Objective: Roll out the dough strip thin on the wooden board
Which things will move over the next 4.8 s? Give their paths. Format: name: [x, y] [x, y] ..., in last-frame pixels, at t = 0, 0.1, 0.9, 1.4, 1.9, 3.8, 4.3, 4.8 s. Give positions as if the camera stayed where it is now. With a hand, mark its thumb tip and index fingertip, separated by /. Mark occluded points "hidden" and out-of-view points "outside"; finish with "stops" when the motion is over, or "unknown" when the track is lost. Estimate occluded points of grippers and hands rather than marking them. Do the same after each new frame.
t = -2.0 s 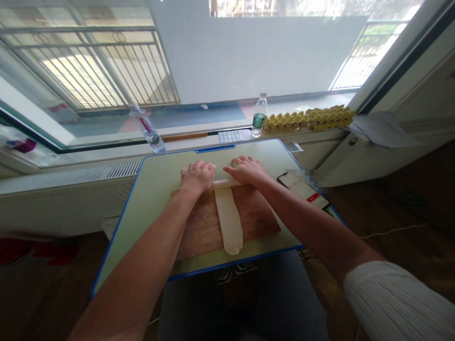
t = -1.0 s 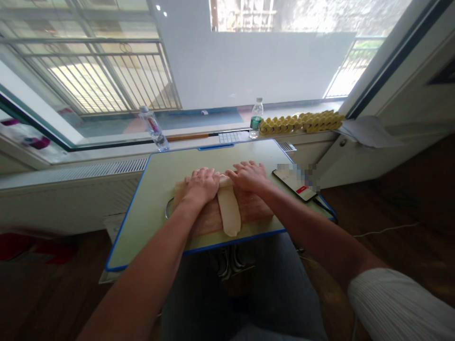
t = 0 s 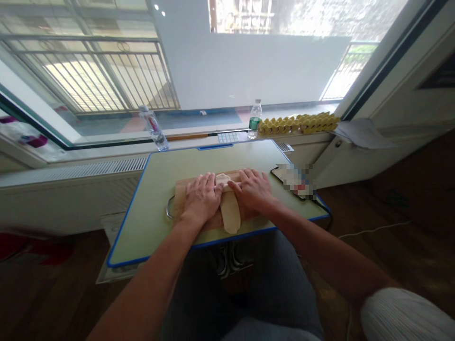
left hand: [221, 185]/[214, 175] [221, 192]/[214, 179] [218, 168]/[214, 164] [218, 188]/[216, 181] [211, 168]/[207, 170] [215, 183]/[211, 177] [216, 178]/[211, 172] [214, 164]/[209, 163]
right hand: [229, 181]/[239, 174] [232, 189]/[241, 176] [227, 168]/[233, 162] [237, 184]/[235, 177] [237, 168]/[235, 167] [240, 181]/[241, 175] [238, 179]/[239, 174] [231, 167]/[237, 160]

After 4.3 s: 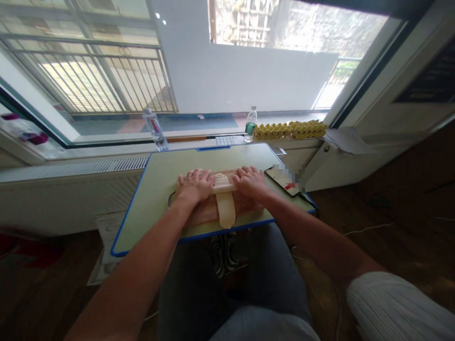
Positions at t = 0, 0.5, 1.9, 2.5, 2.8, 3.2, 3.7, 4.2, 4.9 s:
wooden rolling pin: [223, 189] [222, 183] [224, 187] [225, 197] [224, 194] [223, 187] [224, 192] [225, 198] [222, 188]
left hand: [214, 176]/[210, 171] [212, 164]/[208, 163] [219, 173]/[213, 170] [216, 187]/[213, 183] [213, 179]/[210, 173] [215, 171]/[211, 168] [218, 178]/[213, 172] [219, 186]/[212, 178] [217, 171]/[210, 167]
right hand: [234, 177]/[236, 173] [228, 167]/[234, 160] [233, 174]/[236, 165] [236, 184]/[238, 174] [235, 179]/[235, 168] [232, 171]/[235, 163] [234, 177]/[239, 166] [235, 185]/[240, 174] [228, 171]/[233, 163]

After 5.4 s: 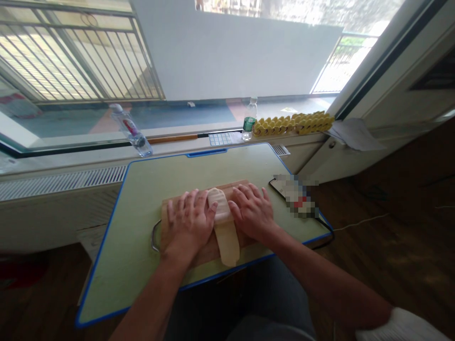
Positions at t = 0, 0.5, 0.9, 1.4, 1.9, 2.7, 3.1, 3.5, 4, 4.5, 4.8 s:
wooden rolling pin: [222, 217] [219, 206] [221, 217] [218, 199] [220, 207] [216, 195] [222, 215] [224, 224] [219, 207] [219, 208] [218, 203]
left hand: [214, 204]/[206, 192] [209, 188]/[203, 183] [212, 212]/[204, 200] [207, 186]/[201, 179] [207, 198]/[203, 190] [203, 179]/[200, 177] [211, 217]/[205, 201] [212, 235]/[208, 215] [208, 201]/[203, 190] [206, 201]/[200, 187] [209, 189]/[203, 179]
right hand: [231, 201]/[232, 189] [220, 190]/[229, 177] [227, 204]/[232, 189] [219, 178]/[228, 172] [228, 193]/[234, 184] [219, 180]/[225, 170] [233, 214]/[238, 195] [240, 227]/[239, 207] [226, 195]/[231, 181] [229, 194]/[230, 183] [224, 187]/[228, 174]

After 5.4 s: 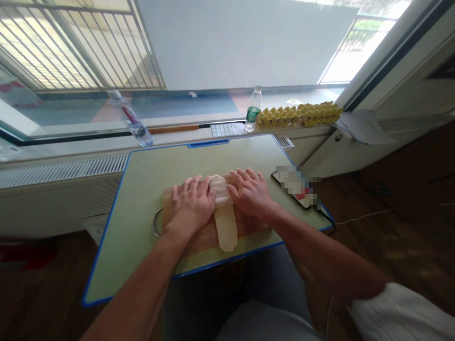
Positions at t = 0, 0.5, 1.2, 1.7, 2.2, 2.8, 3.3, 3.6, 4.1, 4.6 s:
wooden rolling pin: [222, 202] [218, 186] [218, 188] [216, 180] [215, 177] [217, 183] [223, 206] [221, 201] [220, 195] [222, 207]
left hand: [213, 186]/[208, 176] [207, 165]/[203, 164] [205, 178]/[202, 175] [207, 163]/[205, 160] [204, 155]/[202, 158] [209, 172]/[203, 164] [214, 213]/[207, 194] [213, 205]/[207, 188] [214, 193]/[209, 181] [203, 194]/[198, 183]
right hand: [228, 182]/[231, 169] [223, 165]/[226, 161] [225, 176]/[231, 170] [216, 163]/[224, 160] [215, 155]/[225, 154] [220, 170]/[230, 158] [232, 210]/[239, 189] [230, 203]/[237, 183] [226, 188]/[233, 174] [237, 187]/[240, 174]

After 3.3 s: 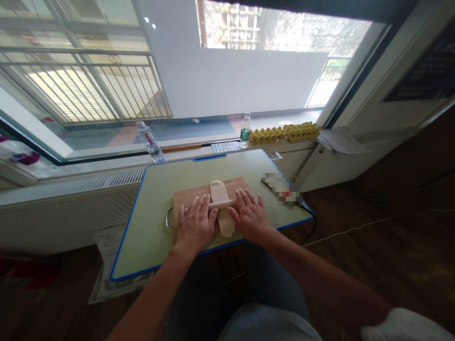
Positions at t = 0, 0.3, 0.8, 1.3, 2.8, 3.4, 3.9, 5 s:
left hand: [215, 209]/[209, 196] [214, 203]/[209, 191] [214, 194]/[210, 186] [206, 194]/[202, 188] [211, 184]/[205, 179] [214, 196]/[208, 186] [213, 183]/[206, 178] [209, 186]/[205, 183]
right hand: [230, 206]/[235, 191] [228, 201]/[234, 186] [225, 190]/[230, 180] [234, 189]/[235, 180] [222, 184]/[227, 173] [224, 195]/[226, 183] [221, 183]/[225, 174] [222, 185]/[225, 176]

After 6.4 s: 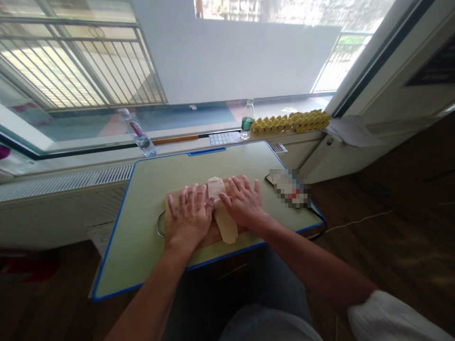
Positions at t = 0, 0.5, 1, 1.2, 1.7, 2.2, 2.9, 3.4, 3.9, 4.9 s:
wooden rolling pin: [218, 203] [215, 191] [216, 194] [217, 198] [214, 188] [215, 191] [214, 184] [216, 193] [220, 212] [219, 206]
left hand: [211, 199]/[205, 186] [207, 178]/[204, 173] [207, 184]/[202, 178] [210, 194]/[205, 183] [207, 173]/[205, 171] [208, 180]/[204, 174] [207, 168]/[205, 166] [209, 182]/[205, 173] [213, 226]/[210, 212] [208, 192]/[205, 183]
right hand: [221, 193]/[227, 180] [213, 174]/[223, 167] [220, 187]/[226, 177] [221, 191]/[226, 181] [215, 174]/[222, 167] [217, 180]/[225, 169] [213, 167]/[220, 165] [219, 183]/[225, 172] [234, 206]/[231, 201] [225, 190]/[229, 177]

